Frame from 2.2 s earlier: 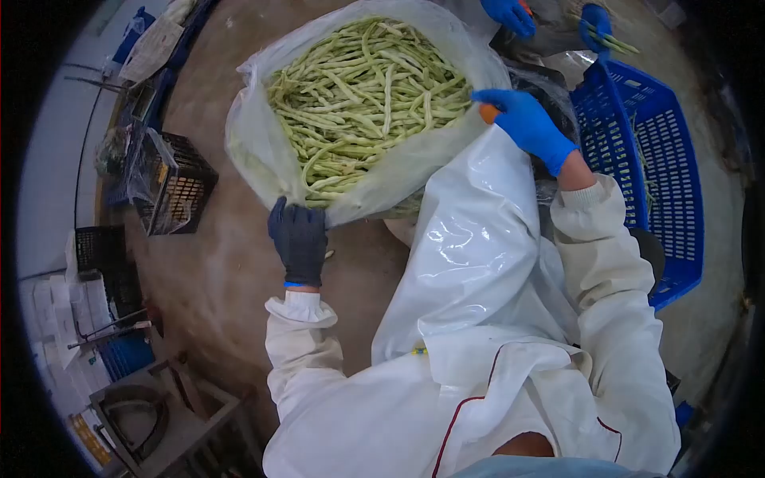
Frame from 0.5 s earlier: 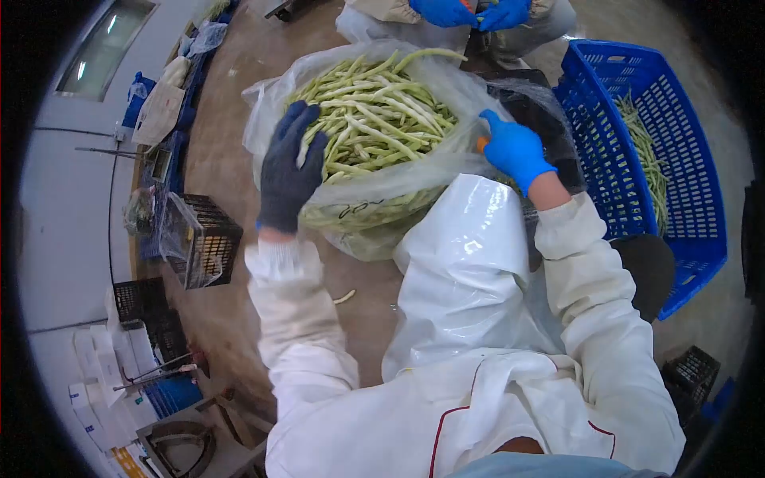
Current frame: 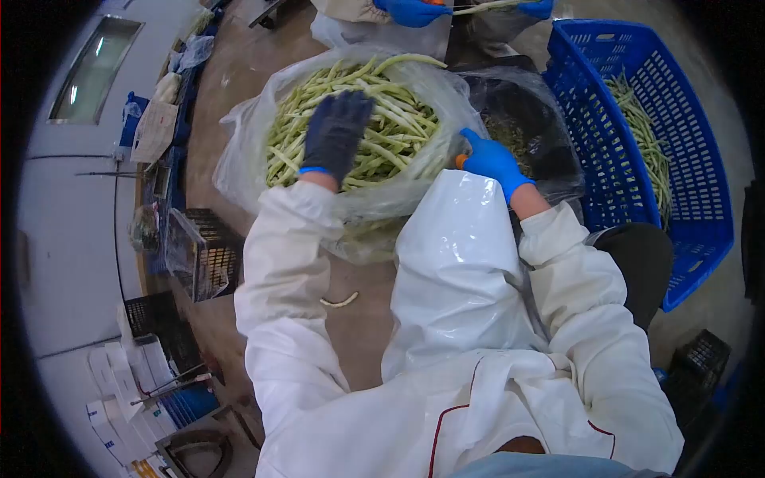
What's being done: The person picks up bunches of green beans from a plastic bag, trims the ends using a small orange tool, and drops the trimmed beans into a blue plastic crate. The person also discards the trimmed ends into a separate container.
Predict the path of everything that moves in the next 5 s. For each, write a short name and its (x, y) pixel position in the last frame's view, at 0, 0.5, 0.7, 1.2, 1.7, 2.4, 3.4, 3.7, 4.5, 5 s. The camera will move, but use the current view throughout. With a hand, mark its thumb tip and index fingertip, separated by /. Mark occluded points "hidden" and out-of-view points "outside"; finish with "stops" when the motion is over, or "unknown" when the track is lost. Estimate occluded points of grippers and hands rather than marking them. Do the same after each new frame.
bunch of green beans: hidden (383, 119) (386, 117) (354, 165) (380, 109) (253, 80) (194, 111) (341, 133) (425, 136) (473, 169)
orange thumb cutter: (461, 160) (459, 162) (460, 165) (421, 60) (436, 77) (531, 99) (521, 101) (566, 91) (536, 129) (550, 156)
long curved green bean: (409, 57) (409, 57) (409, 57) (394, 56) (406, 63) (478, 80) (483, 86) (519, 21) hidden hidden
left hand: (347, 134)/(370, 98) (377, 133)/(395, 117) (389, 120)/(397, 107) (359, 168)/(364, 146) (385, 108)/(387, 90) (264, 107)/(236, 93) (199, 90)/(196, 89) (329, 111)/(347, 97) (451, 157)/(431, 123) (493, 195)/(487, 152)
right hand: (459, 162)/(464, 131) (460, 167)/(462, 135) (459, 168)/(461, 136) (420, 55)/(423, 45) (430, 77)/(437, 65) (518, 98)/(503, 84) (520, 98)/(502, 87) (555, 80)/(540, 52) (523, 125)/(507, 94) (550, 147)/(531, 134)

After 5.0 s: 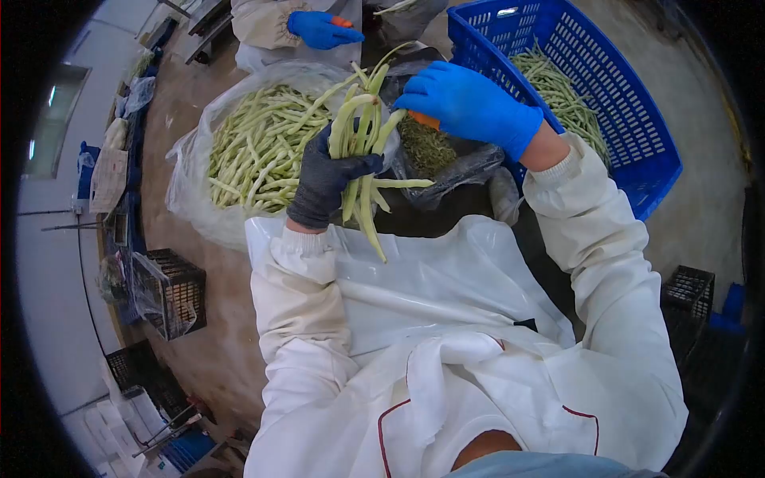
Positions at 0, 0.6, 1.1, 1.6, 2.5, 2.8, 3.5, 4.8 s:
bunch of green beans: (357, 146) (317, 142) (333, 135) (350, 129) (363, 144) (338, 140) (381, 134) (295, 122)
orange thumb cutter: (424, 118) (424, 131) (412, 108) (408, 92) (458, 45) (508, 30) (429, 98) (383, 89)
left hand: (378, 163)/(369, 129) (331, 145)/(327, 99) (351, 132)/(341, 116) (371, 122)/(361, 112) (381, 153)/(377, 138) (356, 148)/(351, 136) (396, 151)/(379, 123) (319, 123)/(304, 108)
right hand: (424, 111)/(401, 104) (425, 133)/(409, 134) (403, 106)/(388, 93) (397, 87)/(383, 83) (449, 44)/(450, 33) (507, 38)/(497, 16) (421, 98)/(411, 93) (387, 88)/(351, 74)

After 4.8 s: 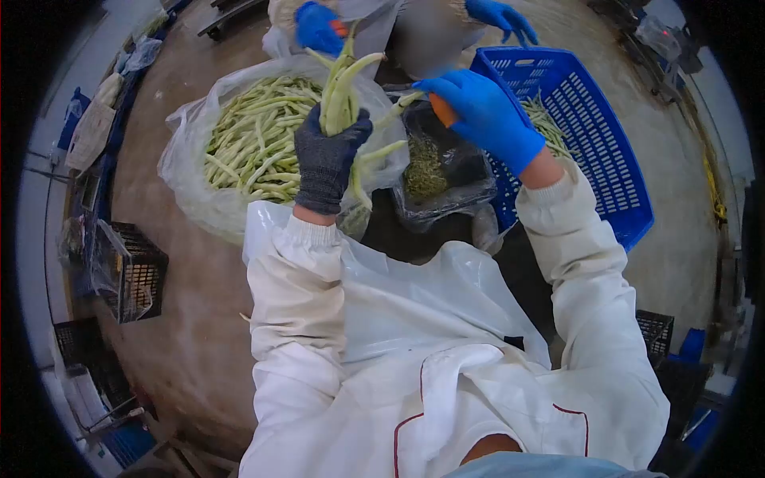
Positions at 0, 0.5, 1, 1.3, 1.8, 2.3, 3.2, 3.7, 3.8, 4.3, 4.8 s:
bunch of green beans: (342, 115) (424, 132) (305, 116) (298, 116) (384, 124) (402, 133) (414, 143) (412, 145) (396, 138) (359, 128) (416, 137)
orange thumb cutter: (442, 109) (480, 110) (475, 110) (473, 110) (469, 110) (441, 133) (466, 107) (455, 131) (479, 112) (468, 160) (466, 141)
pale bumpy green bean: hidden hidden hidden hidden hidden hidden hidden hidden hidden (390, 114) (452, 144)
left hand: (368, 122)/(355, 104) (451, 153)/(436, 116) (317, 103)/(295, 73) (310, 106)/(297, 85) (410, 133)/(408, 121) (425, 146)/(417, 122) (434, 157)/(435, 138) (426, 158)/(429, 145) (410, 143)/(415, 127) (361, 111)/(361, 82) (437, 154)/(430, 130)
right hand: (443, 109)/(420, 86) (469, 100)/(454, 93) (475, 159)/(475, 159) (469, 135)/(464, 131) (461, 113)/(447, 94) (440, 131)/(426, 117) (467, 110)/(450, 96) (454, 132)/(433, 121) (471, 118)/(450, 105) (465, 159)/(444, 154) (465, 137)/(455, 121)

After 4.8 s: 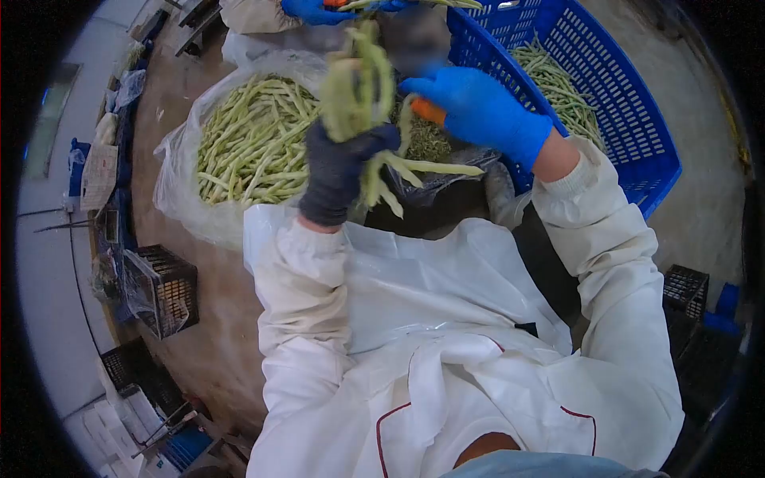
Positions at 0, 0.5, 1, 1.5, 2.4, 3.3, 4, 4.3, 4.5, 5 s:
bunch of green beans: (361, 122) (366, 128) (310, 128) (360, 126) (351, 124) (272, 151) (278, 145) (313, 143) (331, 144) (355, 138)
orange thumb cutter: (428, 110) (425, 127) (419, 127) (412, 127) (404, 121) (443, 93) (427, 124) (419, 140) (413, 151) (519, 54)
pale bumpy green bean: (405, 119) (393, 119) (358, 104) (387, 120) (379, 118) (329, 111) (329, 123) (364, 150) (371, 143) (587, 84)
left hand: (388, 135)/(377, 109) (390, 131)/(383, 116) (327, 124)/(315, 78) (388, 131)/(377, 115) (381, 131)/(370, 111) (269, 156)/(262, 84) (265, 139)/(273, 81) (329, 144)/(338, 101) (348, 146)/(355, 102) (371, 145)/(384, 101)
right hand: (425, 106)/(410, 90) (427, 125)/(407, 103) (465, 94)/(448, 83) (405, 124)/(397, 113) (400, 118)/(386, 103) (437, 86)/(421, 76) (437, 145)/(426, 135) (426, 172)/(418, 164) (405, 145)/(385, 126) (514, 46)/(510, 29)

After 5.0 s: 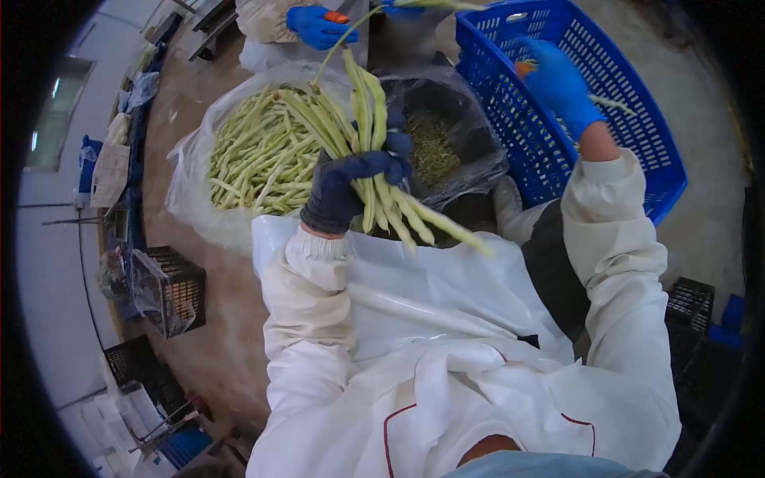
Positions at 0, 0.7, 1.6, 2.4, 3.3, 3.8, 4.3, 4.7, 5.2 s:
bunch of green beans: (363, 153) (366, 161) (390, 149) (262, 155) (327, 142) (321, 144) (332, 137) (393, 118) (361, 121)
orange thumb cutter: (525, 69) (460, 100) (431, 146) (438, 104) (480, 95) (457, 99) (437, 103) (440, 112) (432, 105)
single green bean: hidden (400, 119) (409, 139) hidden (426, 123) (412, 116) (395, 110) (388, 136) (388, 111)
left hand: (378, 161)/(391, 118) (383, 163)/(405, 133) (414, 153)/(407, 134) (261, 140)/(248, 114) (353, 137)/(341, 107) (348, 143)/(337, 121) (354, 140)/(345, 117) (411, 120)/(399, 98) (381, 122)/(370, 110)
right hand: (520, 61)/(516, 44) (448, 100)/(429, 88) (441, 134)/(416, 117) (438, 108)/(419, 96) (481, 94)/(480, 91) (427, 139)/(429, 138) (435, 102)/(428, 100) (434, 113)/(414, 105) (433, 99)/(408, 87)

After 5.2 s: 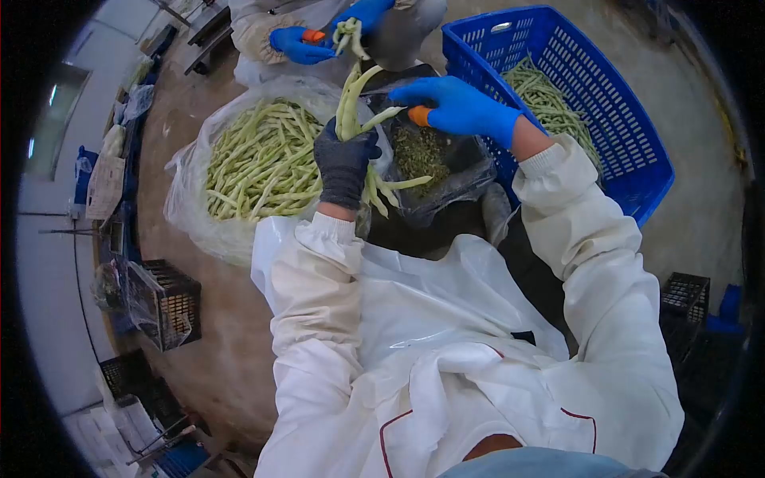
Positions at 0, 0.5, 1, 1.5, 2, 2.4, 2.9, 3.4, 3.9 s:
bunch of green beans: (354, 131) (335, 135) (348, 140) (265, 150) (340, 140) (325, 143) (324, 144) (303, 145) (339, 160)
orange thumb cutter: (420, 115) (419, 103) (404, 118) (434, 127) (392, 150) (434, 112) (403, 129) (419, 148) (414, 147)
single green bean: (379, 118) (378, 112) (363, 118) hidden hidden hidden hidden hidden hidden
single green bean: hidden hidden hidden (315, 127) (361, 138) (371, 134) (400, 140) (368, 139) (400, 175)
left hand: (372, 132)/(361, 121) (351, 125)/(338, 99) (377, 140)/(361, 105) (262, 134)/(252, 106) (360, 140)/(341, 109) (341, 130)/(326, 101) (344, 134)/(325, 104) (318, 133)/(309, 118) (356, 165)/(352, 130)
right hand: (420, 109)/(397, 98) (416, 105)/(400, 112) (391, 129)/(376, 137) (428, 122)/(413, 117) (382, 145)/(357, 132) (424, 101)/(408, 85) (400, 133)/(387, 145) (421, 148)/(413, 148) (414, 145)/(407, 137)

